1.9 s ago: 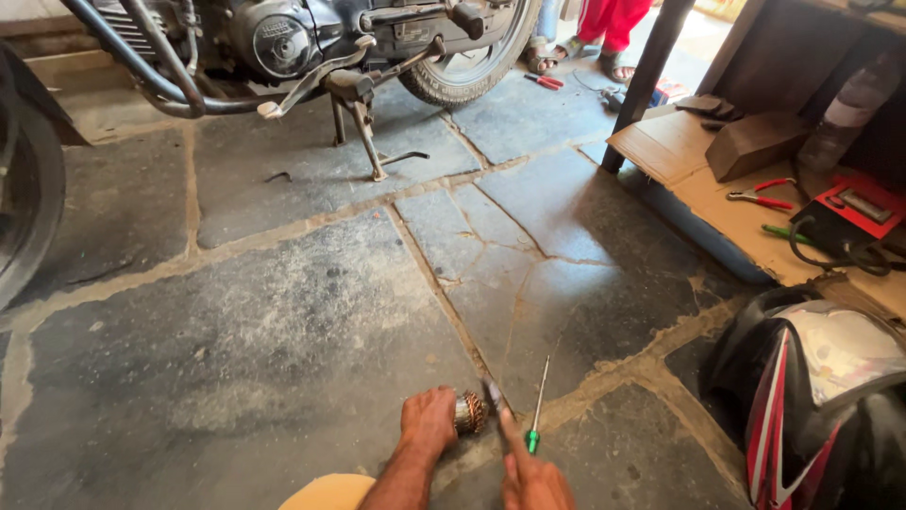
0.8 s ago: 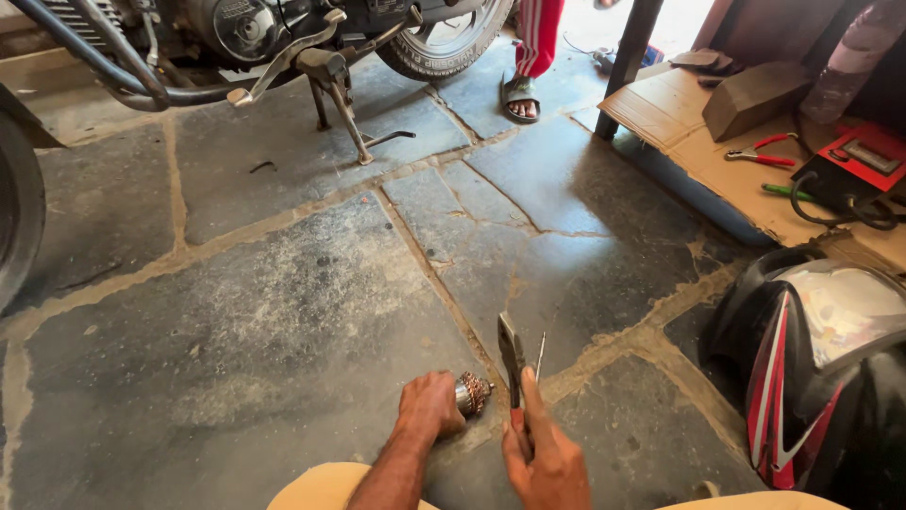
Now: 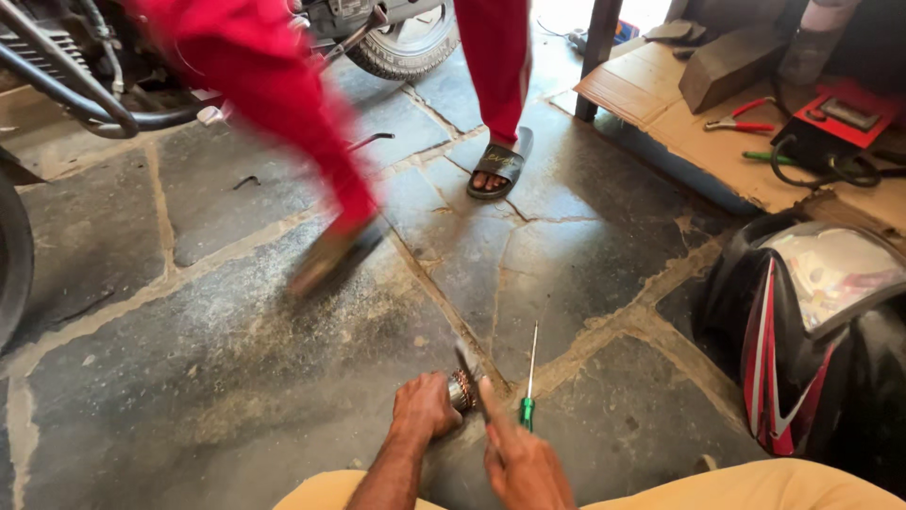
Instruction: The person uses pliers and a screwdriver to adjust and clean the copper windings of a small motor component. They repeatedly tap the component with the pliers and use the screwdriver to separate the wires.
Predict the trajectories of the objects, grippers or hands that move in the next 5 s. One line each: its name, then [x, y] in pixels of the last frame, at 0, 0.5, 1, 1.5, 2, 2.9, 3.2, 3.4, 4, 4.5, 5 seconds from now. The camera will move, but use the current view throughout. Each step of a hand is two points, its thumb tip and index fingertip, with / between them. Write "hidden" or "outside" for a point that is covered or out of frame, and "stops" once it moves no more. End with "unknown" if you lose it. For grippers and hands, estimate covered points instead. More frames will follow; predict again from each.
combination pliers with one red grip: [476, 385] [486, 394] [475, 396] [489, 404] [487, 381] [496, 362] [495, 392] [487, 372] [504, 371] [482, 397] [481, 395]
left hand: [448, 414]/[440, 392] [461, 413]/[426, 377] [449, 414]/[436, 387] [450, 419]/[437, 397] [438, 403]/[436, 378] [440, 411]/[432, 378] [440, 410]/[436, 388] [440, 409]/[437, 387] [454, 424]/[435, 401] stops
right hand: [492, 447]/[493, 383] [499, 446]/[495, 383] [490, 454]/[487, 385] [500, 451]/[499, 385] [494, 435]/[497, 379] [501, 426]/[517, 370] [505, 442]/[503, 375] [498, 432]/[507, 375] [507, 419]/[521, 353] [499, 450]/[490, 383] [501, 452]/[491, 385]

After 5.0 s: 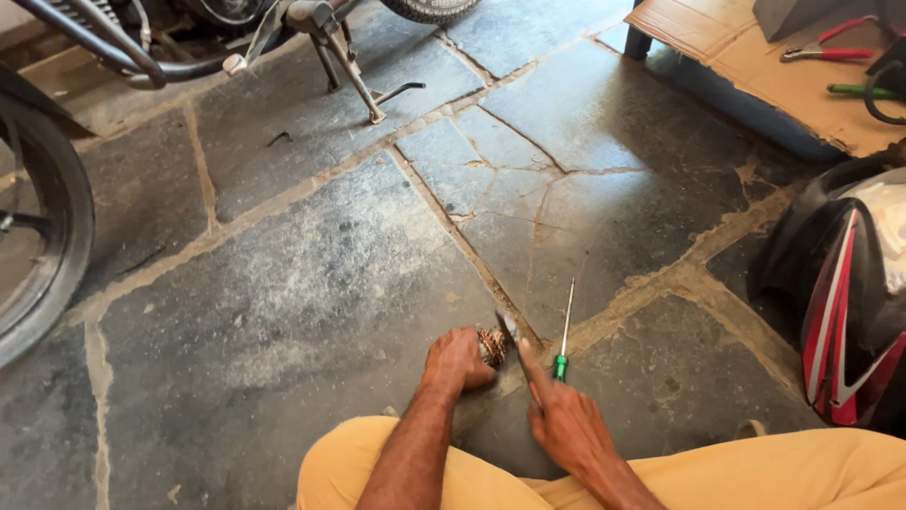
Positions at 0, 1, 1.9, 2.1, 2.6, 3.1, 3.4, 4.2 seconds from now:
combination pliers with one red grip: [515, 348] [526, 329] [526, 342] [531, 325] [526, 353] [527, 350] [542, 342] [527, 351]
right hand: [534, 405]/[526, 339] [538, 382]/[550, 326] [541, 396]/[542, 331] [532, 384]/[549, 326] [534, 395]/[538, 333] [536, 394]/[537, 332] [534, 382]/[544, 345] [534, 404]/[549, 343]

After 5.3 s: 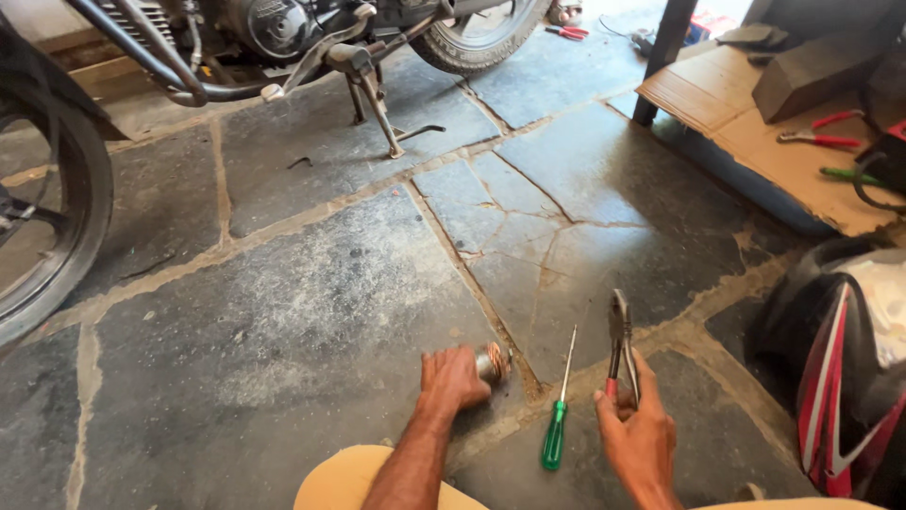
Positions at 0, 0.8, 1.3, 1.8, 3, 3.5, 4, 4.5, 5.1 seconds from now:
small motor armature with copper windings: [487, 364] [465, 382] [480, 370] [470, 336] [389, 308] [389, 308] [393, 308] [402, 300] [443, 310]
combination pliers with one red grip: [621, 351] [617, 389] [638, 395] [636, 397] [603, 396] stops
left hand: [480, 385]/[468, 365] [478, 395]/[451, 379] [502, 378]/[455, 381] [502, 339]/[453, 343] [379, 297]/[396, 313] [374, 298]/[393, 314] [378, 295]/[398, 318] [391, 292]/[406, 308] [463, 311]/[440, 327]
right hand: [600, 393]/[634, 351] [584, 405]/[614, 387] [592, 394]/[608, 379] [592, 432]/[633, 382] [440, 392]/[451, 336] [438, 387]/[451, 334] [404, 426]/[408, 374] [421, 457]/[429, 389] [613, 385]/[628, 357]

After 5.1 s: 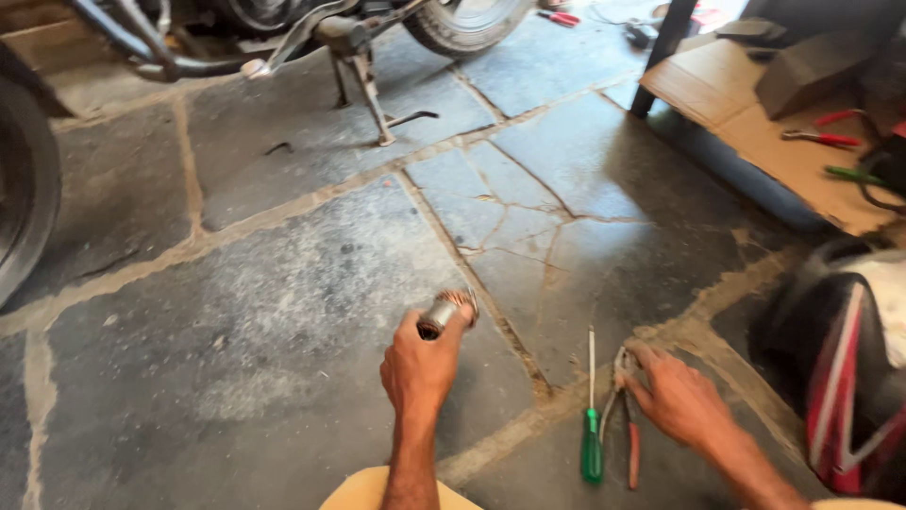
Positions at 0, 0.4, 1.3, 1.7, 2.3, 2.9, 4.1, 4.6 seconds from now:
small motor armature with copper windings: [444, 313] [494, 378] [482, 402] [476, 381] [480, 388] stops
combination pliers with one red grip: [621, 401] [624, 385] [616, 393] [629, 398] [551, 417] [528, 421] [545, 387] [530, 400]
left hand: [467, 314]/[440, 331] [511, 401]/[482, 374] [464, 427]/[445, 378] [460, 394]/[453, 373] [459, 407]/[455, 378] [466, 396]/[465, 380] [476, 408]/[461, 379] [479, 404]/[467, 376]
right hand: [616, 385]/[629, 356] [573, 414]/[595, 402] [610, 413]/[623, 397] [606, 398]/[599, 392] [547, 404]/[534, 432] [515, 430]/[516, 424] [536, 414]/[536, 397] [528, 416]/[526, 417]

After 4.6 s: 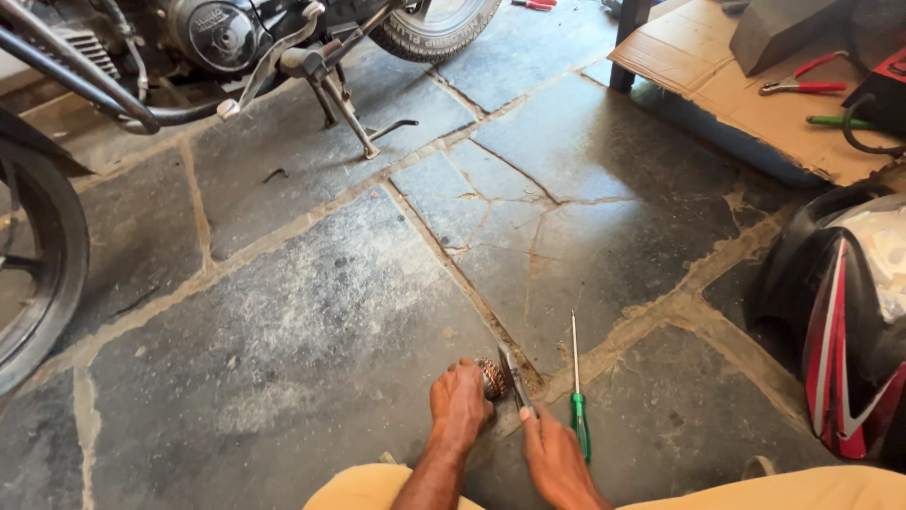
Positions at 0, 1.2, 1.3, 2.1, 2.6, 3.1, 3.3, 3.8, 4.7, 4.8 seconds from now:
combination pliers with one red grip: [517, 388] [529, 362] [533, 358] [536, 354] [526, 369] [523, 375] [550, 359] [526, 374] [532, 367] [513, 380]
right hand: [526, 403]/[527, 405] [541, 393]/[536, 406] [542, 389]/[536, 405] [544, 391]/[542, 406] [532, 396]/[540, 401] [527, 396]/[539, 386] [544, 392]/[546, 399] [526, 404]/[532, 392] [540, 401]/[542, 378] [526, 402]/[532, 393]

